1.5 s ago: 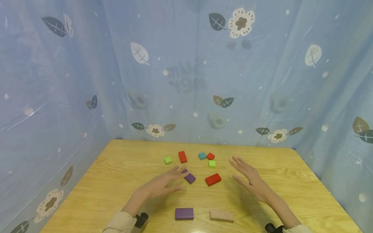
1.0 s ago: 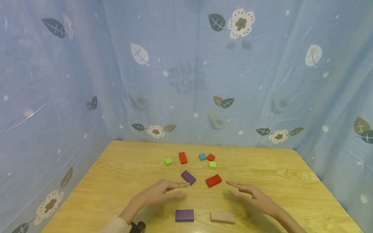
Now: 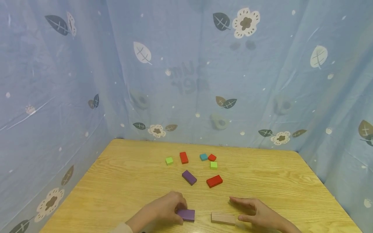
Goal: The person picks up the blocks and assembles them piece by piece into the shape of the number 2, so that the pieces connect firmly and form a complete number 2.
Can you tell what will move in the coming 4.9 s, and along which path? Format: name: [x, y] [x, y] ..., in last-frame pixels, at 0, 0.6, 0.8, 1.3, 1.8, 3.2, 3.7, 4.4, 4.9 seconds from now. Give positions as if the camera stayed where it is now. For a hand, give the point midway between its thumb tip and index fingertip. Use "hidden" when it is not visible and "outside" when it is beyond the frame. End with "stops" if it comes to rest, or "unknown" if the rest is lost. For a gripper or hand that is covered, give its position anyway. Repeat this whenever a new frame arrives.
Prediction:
right hand: [236, 208] [236, 208] [236, 208] [236, 208] [236, 208] [227, 219] [229, 218] [223, 217] [218, 217]

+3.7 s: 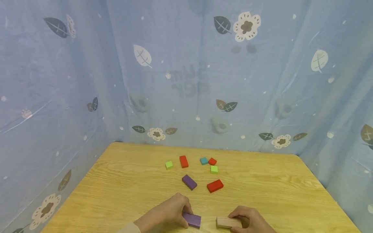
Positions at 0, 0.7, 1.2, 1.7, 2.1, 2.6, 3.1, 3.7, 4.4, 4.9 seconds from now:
plain wooden block: [229, 223] [223, 222] [218, 222] [215, 222] [214, 223] [213, 223] [213, 223] [213, 223] [211, 222] [209, 221]
right hand: [231, 224] [225, 223] [220, 223] [217, 224] [215, 224] [214, 225] [214, 225] [211, 225] [203, 225] [200, 224]

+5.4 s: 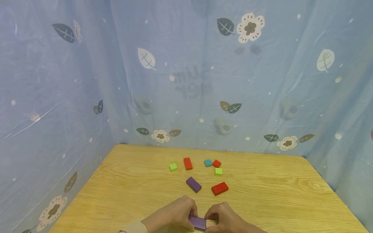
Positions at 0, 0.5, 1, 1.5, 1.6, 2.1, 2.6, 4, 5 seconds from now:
purple rectangular block: [194, 184] [194, 184] [194, 184] [193, 184] [193, 184] [193, 183] [197, 184] [199, 208] [200, 207]
left hand: [196, 228] [197, 227] [196, 195] [195, 185] [195, 186] [193, 184] [198, 184] [199, 208] [200, 210]

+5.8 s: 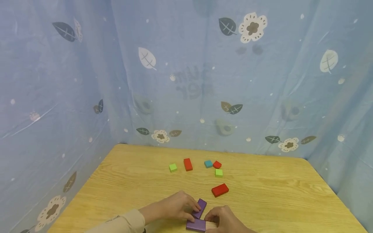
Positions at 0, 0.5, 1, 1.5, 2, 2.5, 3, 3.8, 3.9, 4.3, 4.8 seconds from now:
red rectangular block: [220, 190] [220, 190] [220, 190] [220, 190] [220, 189] [220, 181] [218, 183] [212, 189] [212, 189] [211, 192] [209, 192]
right hand: [205, 228] [222, 191] [226, 175] [223, 183] [222, 190] [223, 182] [221, 183] [215, 189] [214, 189] [213, 191] [210, 193]

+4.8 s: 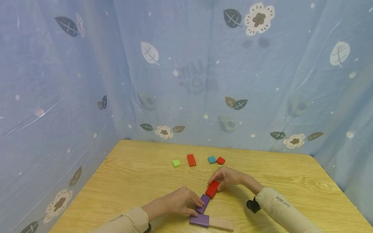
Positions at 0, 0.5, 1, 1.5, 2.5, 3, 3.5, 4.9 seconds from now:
small lime green square block: [221, 167] [221, 167] [221, 167] [221, 167] [221, 167] [221, 167] [221, 167] [230, 161]
right hand: [214, 189] [212, 190] [209, 190] [210, 190] [215, 171] [233, 160] [230, 167] [234, 163]

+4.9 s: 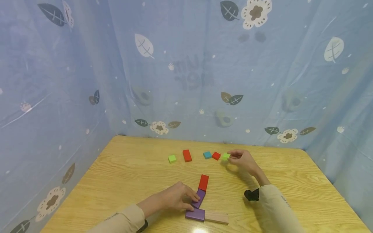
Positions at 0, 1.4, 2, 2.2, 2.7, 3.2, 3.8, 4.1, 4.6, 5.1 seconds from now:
small lime green square block: [226, 157] [210, 160] [208, 160] [208, 164] [207, 167] [205, 167] [205, 170] stops
right hand: [229, 158] [213, 161] [211, 162] [212, 163] [210, 166] [209, 169] [208, 171] [209, 172] [212, 166] [225, 145]

